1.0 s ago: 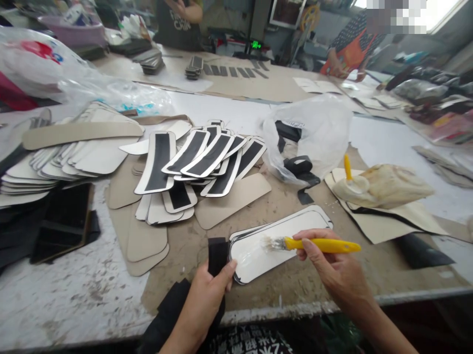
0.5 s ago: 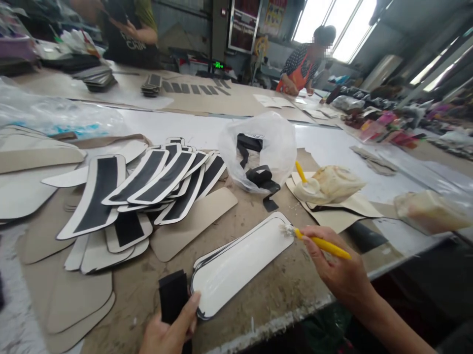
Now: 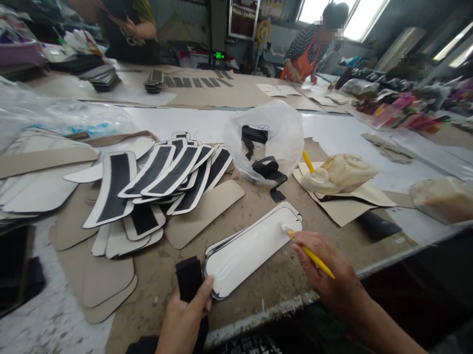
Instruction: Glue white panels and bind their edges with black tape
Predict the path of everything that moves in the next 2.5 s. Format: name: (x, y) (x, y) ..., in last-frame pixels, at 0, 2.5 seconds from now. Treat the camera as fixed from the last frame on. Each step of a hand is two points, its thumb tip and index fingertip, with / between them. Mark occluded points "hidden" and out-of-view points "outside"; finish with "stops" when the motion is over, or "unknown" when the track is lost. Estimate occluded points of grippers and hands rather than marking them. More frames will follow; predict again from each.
yellow glue brush: (309, 253) (346, 244)
right hand: (296, 257)/(288, 248) (315, 236)/(313, 242)

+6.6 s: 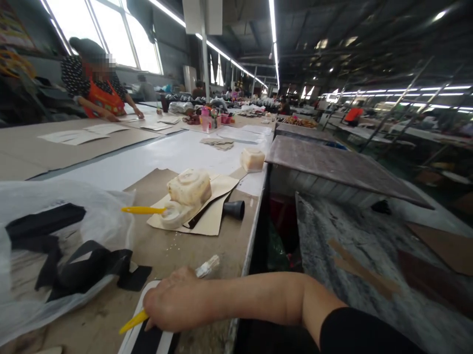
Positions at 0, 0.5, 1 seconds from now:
yellow glue brush: (170, 296) (173, 286) (176, 285)
black tape strip: (149, 338) (148, 326) outside
right hand: (146, 329)/(161, 317) (163, 303)/(164, 293) (161, 300)/(172, 301)

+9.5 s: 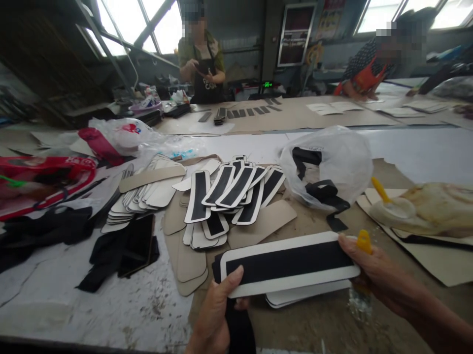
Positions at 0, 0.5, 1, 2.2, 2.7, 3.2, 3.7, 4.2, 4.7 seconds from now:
yellow glue brush: hidden (373, 248) (372, 273) (437, 196) (463, 205) outside (327, 280) (379, 271) (426, 268)
white oblong panel: (290, 264) (225, 192) (225, 184) stops
black tape strip: (290, 264) (225, 192) (225, 184) stops
bunch of black tape strips: (231, 305) (219, 257) (254, 277) hidden hidden (256, 277) (255, 282) (255, 283) hidden
left hand: (244, 267)/(239, 274) (223, 216)/(220, 223) (274, 279)/(266, 300) unknown

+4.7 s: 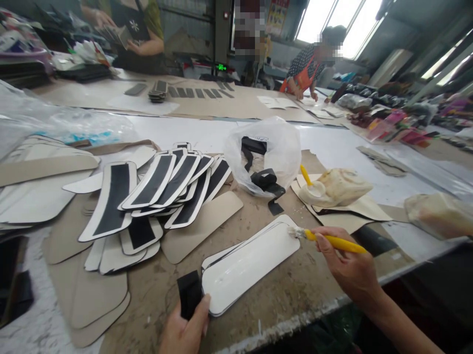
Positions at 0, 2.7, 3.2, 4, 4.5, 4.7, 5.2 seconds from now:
yellow glue brush: (327, 240) hidden (371, 248) (237, 269) (226, 263) stops
black tape strip: hidden hidden (368, 280) (237, 298) (237, 283) (238, 281) (242, 281)
bunch of black tape strips: hidden hidden hidden (186, 299) (185, 296) (184, 295) (186, 289)

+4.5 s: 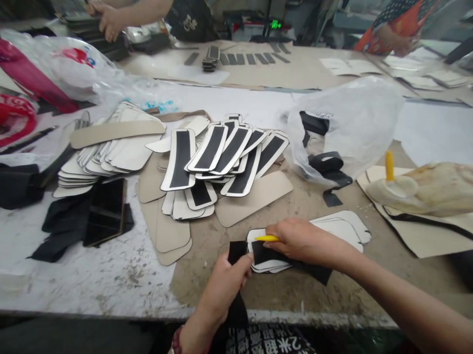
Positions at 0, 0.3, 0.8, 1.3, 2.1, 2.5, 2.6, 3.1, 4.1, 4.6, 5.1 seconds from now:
yellow glue brush: (275, 239) (274, 237) (273, 238) (371, 243) (359, 234) (357, 235) (364, 236) (371, 236) (397, 246) (420, 255) (393, 250)
white oblong panel: (305, 245) (305, 245) (305, 245) (305, 245) (305, 245) (305, 245) (305, 245) (305, 245) (298, 247) stops
black tape strip: (291, 261) (292, 259) (296, 261) (309, 249) (296, 244) (296, 242) (298, 244) (299, 247) (295, 247) stops
bunch of black tape strips: (237, 255) (237, 254) (240, 249) (239, 248) (243, 248) (242, 249) (242, 249) (242, 250) (220, 256) (208, 259) hidden
left hand: (251, 252)/(248, 264) (252, 252)/(247, 263) (260, 248)/(250, 261) (262, 249)/(247, 263) (266, 251)/(248, 276) unknown
right hand: (267, 244)/(271, 244) (266, 241)/(271, 242) (267, 241)/(269, 241) (352, 244)/(357, 251) (334, 232)/(340, 233) (333, 233)/(338, 232) (332, 232)/(340, 231) (361, 228)/(358, 235) unknown

